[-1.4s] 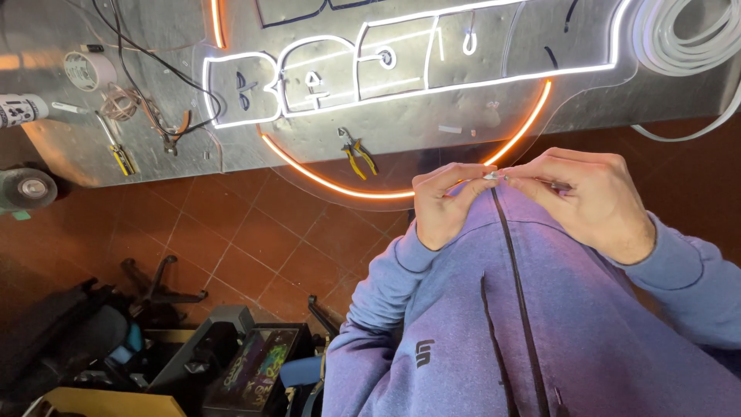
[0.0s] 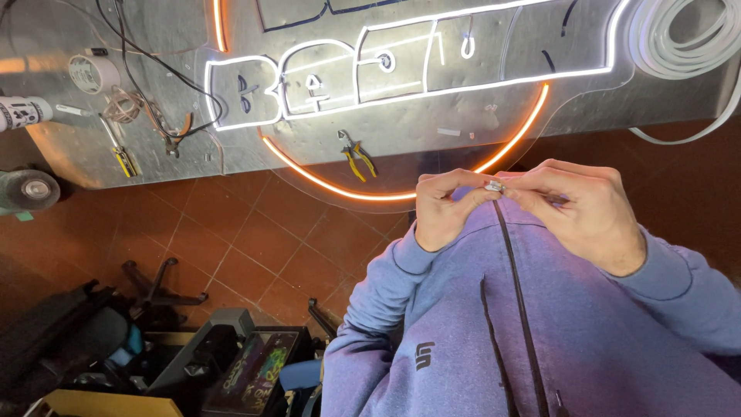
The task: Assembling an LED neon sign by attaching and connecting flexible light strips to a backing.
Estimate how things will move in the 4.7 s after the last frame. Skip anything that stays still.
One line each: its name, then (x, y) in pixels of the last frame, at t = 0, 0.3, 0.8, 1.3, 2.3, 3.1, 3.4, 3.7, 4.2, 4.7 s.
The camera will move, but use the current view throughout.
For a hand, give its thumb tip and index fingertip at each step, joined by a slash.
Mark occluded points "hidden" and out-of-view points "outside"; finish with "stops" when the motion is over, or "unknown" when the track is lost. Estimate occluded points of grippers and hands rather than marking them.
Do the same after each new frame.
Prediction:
short white LED strip piece: (494, 185) (497, 187) (515, 187) (491, 179) (459, 169) (428, 160) (391, 165) (355, 172) (282, 174) (242, 164)
longer white LED strip piece: (448, 132) (448, 132) (448, 132) (448, 132) (448, 132) (448, 132) (444, 128) (418, 139) (301, 160) (226, 154)
slim metal craft knife: (557, 200) (559, 200) (563, 176) (543, 167) (498, 101) (469, 125) (458, 123) (436, 132) (317, 154) (237, 155)
left hand: (496, 195)/(492, 186) (498, 196)/(497, 185) (516, 197)/(513, 180) (518, 180)/(518, 180) (465, 172)/(459, 164) (432, 169)/(431, 152) (397, 173)/(391, 157) (357, 175)/(349, 165) (279, 172)/(269, 168) (239, 164)/(235, 163)
right hand: (513, 199)/(505, 181) (524, 202)/(515, 188) (531, 192)/(531, 188) (523, 180)/(524, 175) (492, 114)/(498, 103) (453, 140)/(457, 133) (453, 136)/(454, 125) (421, 145)/(430, 137) (309, 168)/(307, 156) (232, 158)/(228, 151)

